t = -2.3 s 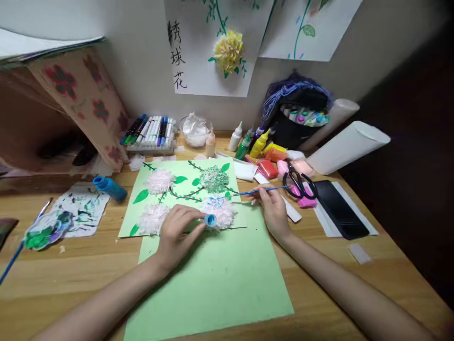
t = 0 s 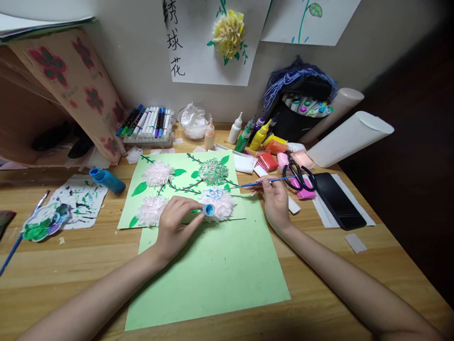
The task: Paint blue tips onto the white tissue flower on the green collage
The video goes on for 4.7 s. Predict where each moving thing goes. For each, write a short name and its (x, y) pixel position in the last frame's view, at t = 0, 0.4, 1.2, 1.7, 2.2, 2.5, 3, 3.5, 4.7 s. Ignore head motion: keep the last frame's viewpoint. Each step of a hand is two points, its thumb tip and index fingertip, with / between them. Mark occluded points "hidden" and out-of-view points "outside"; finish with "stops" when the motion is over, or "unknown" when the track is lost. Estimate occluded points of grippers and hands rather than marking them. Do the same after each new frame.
thin blue-handled paintbrush: (257, 184) (258, 183) (260, 185) (259, 184) (258, 184) (259, 184) (269, 206) (261, 226) (257, 185)
right hand: (264, 179)/(259, 183) (265, 179)/(259, 183) (271, 178)/(264, 182) (268, 178)/(261, 182) (267, 178)/(260, 183) (267, 178)/(261, 182) (271, 206)/(260, 207) (252, 227)/(239, 226) (267, 180)/(263, 183)

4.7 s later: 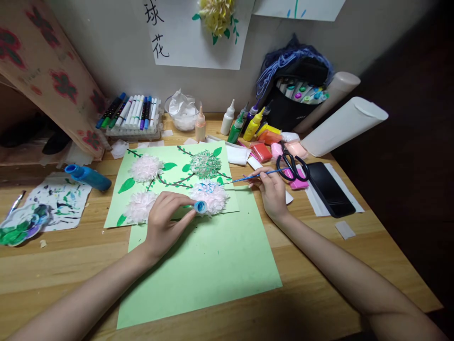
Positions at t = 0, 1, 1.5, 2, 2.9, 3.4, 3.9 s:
thin blue-handled paintbrush: (250, 177) (251, 178) (252, 177) (254, 176) (253, 178) (252, 179) (260, 181)

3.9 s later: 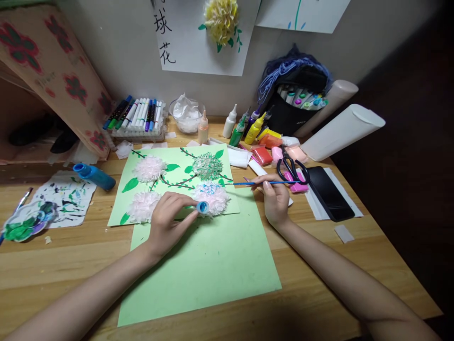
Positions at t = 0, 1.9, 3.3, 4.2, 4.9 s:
thin blue-handled paintbrush: (260, 183) hidden hidden (248, 224) (257, 226)

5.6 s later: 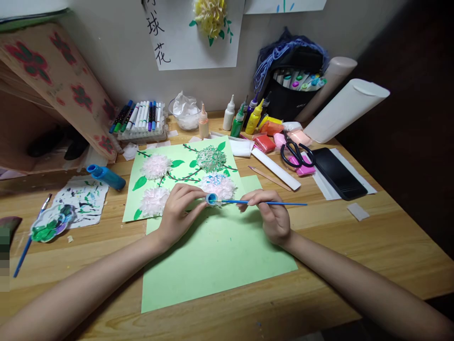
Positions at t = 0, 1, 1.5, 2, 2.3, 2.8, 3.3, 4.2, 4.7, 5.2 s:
thin blue-handled paintbrush: (260, 203) (256, 194) (258, 175) (256, 175) (256, 174) (257, 175) (257, 173) (259, 174) (262, 175) (263, 174)
right hand: (260, 205)/(250, 206) (261, 191)/(253, 196) (269, 170)/(264, 174) (264, 169)/(261, 173) (262, 170)/(259, 174) (264, 168)/(262, 174) (265, 168)/(262, 173) (267, 169)/(264, 173) (271, 169)/(267, 174) (270, 170)/(267, 173)

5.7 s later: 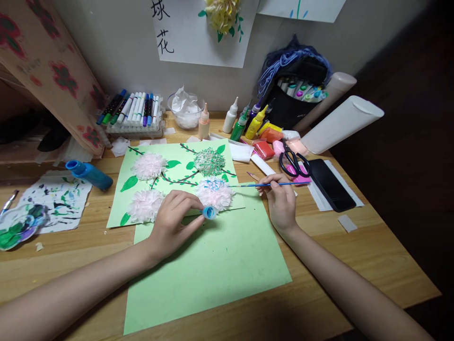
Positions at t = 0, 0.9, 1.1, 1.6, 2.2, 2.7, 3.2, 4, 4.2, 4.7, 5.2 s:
thin blue-handled paintbrush: (263, 186) (264, 185) (264, 186) (264, 184) (270, 228) (269, 232) (284, 216) (270, 183) stops
right hand: (272, 180)/(268, 183) (271, 181)/(268, 182) (271, 180)/(268, 182) (272, 180)/(269, 182) (263, 226)/(252, 230) (257, 231)/(245, 233) (282, 211)/(269, 216) (273, 180)/(269, 182) (274, 180)/(270, 182) (276, 178)/(271, 181) (274, 176)/(269, 181)

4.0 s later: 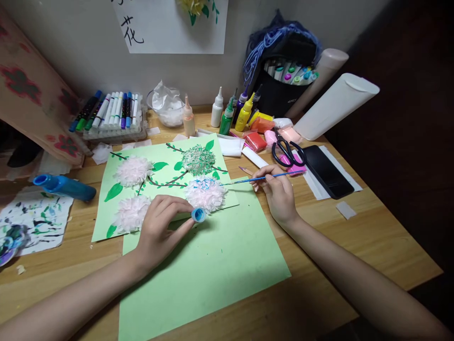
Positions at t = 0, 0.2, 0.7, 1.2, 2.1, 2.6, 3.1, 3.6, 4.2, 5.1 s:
thin blue-handled paintbrush: (262, 178) (261, 178) (261, 177) (260, 175) (263, 174) (261, 176) (252, 166) (245, 161) stops
right hand: (264, 174)/(260, 177) (265, 174)/(261, 176) (267, 172)/(262, 176) (265, 170)/(260, 176) (269, 169)/(263, 175) (267, 170)/(262, 176) (265, 157)/(261, 164) (252, 149)/(251, 159) stops

